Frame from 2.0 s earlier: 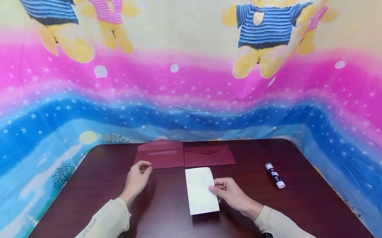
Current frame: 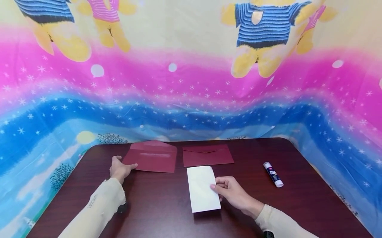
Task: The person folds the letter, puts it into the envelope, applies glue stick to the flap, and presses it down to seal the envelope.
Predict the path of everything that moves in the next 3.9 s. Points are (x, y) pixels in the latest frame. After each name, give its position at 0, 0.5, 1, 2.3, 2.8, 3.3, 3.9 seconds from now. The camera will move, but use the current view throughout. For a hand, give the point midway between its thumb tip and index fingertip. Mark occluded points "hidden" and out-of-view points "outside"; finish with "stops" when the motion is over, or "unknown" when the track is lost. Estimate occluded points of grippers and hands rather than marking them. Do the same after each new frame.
large red envelope: (150, 157) (143, 158) (152, 168) (182, 191) (183, 193) (185, 194) (191, 195)
left hand: (129, 162) (124, 160) (139, 167) (169, 175) (170, 177) (171, 179) (178, 183)

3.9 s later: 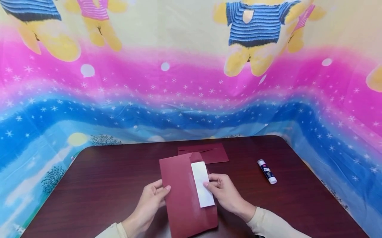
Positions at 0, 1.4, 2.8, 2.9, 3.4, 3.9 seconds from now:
large red envelope: (186, 195) (186, 193) (186, 188) (185, 188) (186, 189) (180, 185)
right hand: (203, 185) (192, 190) (195, 179) stops

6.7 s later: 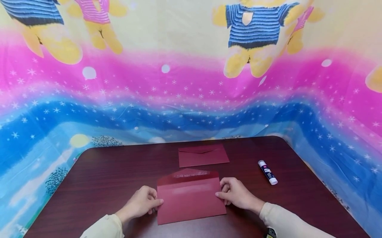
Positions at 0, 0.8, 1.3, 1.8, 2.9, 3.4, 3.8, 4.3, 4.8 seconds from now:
glue stick: (267, 172) (267, 172) (267, 172) (267, 172) (266, 171) (267, 172) (263, 169) (250, 170) (237, 175)
translucent glue stick cap: (261, 163) (261, 163) (261, 163) (261, 163) (261, 163) (261, 164) (257, 162) (242, 163) (227, 169)
left hand: (161, 204) (161, 204) (161, 204) (165, 200) (189, 207) (191, 211) (194, 213) (192, 202) (189, 188)
right hand: (219, 193) (221, 198) (221, 198) (225, 190) (261, 169) (270, 174) (267, 174) (253, 174) (240, 178)

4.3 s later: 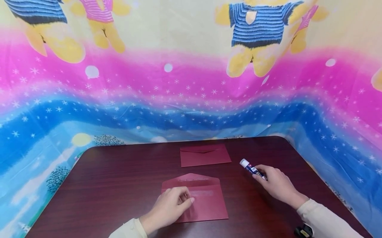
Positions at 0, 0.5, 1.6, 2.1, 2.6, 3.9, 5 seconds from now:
glue stick: (252, 170) (240, 175) (212, 189) (207, 193) (207, 197) (204, 202) (207, 187)
translucent glue stick cap: (244, 163) (229, 169) (200, 186) (196, 191) hidden hidden (184, 186)
left hand: (195, 202) (191, 188) (201, 186) (204, 193) (205, 198) (202, 208) (187, 185)
right hand: (256, 174) (242, 178) (214, 191) (207, 195) (204, 202) (203, 209) (208, 191)

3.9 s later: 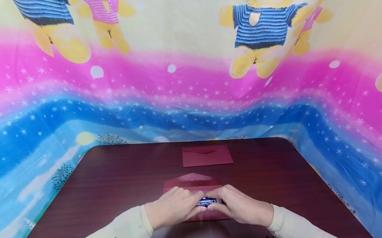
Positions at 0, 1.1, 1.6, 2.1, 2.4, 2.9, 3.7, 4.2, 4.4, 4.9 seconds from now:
glue stick: (206, 202) (209, 187) (218, 183) (219, 184) (219, 185) (218, 186) (207, 185) (201, 186) (203, 187) (205, 188)
translucent glue stick cap: hidden (186, 186) (165, 178) (151, 177) (145, 180) stops
left hand: (204, 208) (189, 184) (170, 179) (154, 177) (148, 182) (149, 184) (196, 184) (202, 184) (203, 186) (205, 186)
right hand: (206, 208) (211, 191) (218, 188) (220, 187) (219, 189) (219, 190) (208, 189) (212, 191) (215, 192) (216, 191)

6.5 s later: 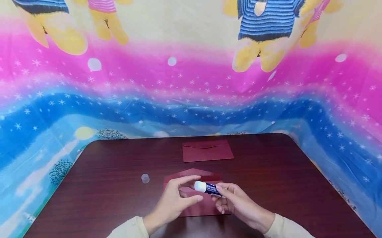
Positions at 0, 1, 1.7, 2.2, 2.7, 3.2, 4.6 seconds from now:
glue stick: (211, 189) (219, 180) (210, 179) (196, 181) (187, 182) (184, 183) (196, 183)
left hand: (204, 188) (174, 202) (173, 205) stops
right hand: (216, 191) (220, 181) (210, 180) (195, 182) (186, 183) (183, 185) (194, 186)

